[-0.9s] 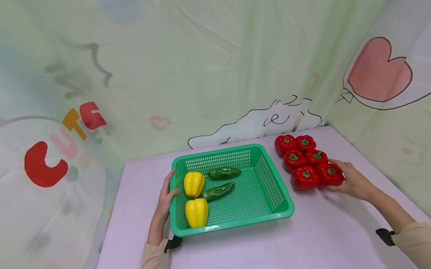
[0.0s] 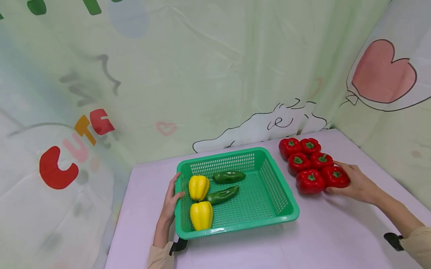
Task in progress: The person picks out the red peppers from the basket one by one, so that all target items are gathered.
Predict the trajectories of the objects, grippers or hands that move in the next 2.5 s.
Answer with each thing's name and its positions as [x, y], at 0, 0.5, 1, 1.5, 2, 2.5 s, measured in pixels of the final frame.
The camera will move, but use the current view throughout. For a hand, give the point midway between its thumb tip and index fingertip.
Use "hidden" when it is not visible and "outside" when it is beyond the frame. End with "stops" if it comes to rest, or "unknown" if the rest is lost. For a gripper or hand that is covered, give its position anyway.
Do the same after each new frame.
right hand: [340, 176] [339, 175] [339, 174] [339, 171] [334, 163] [323, 161]

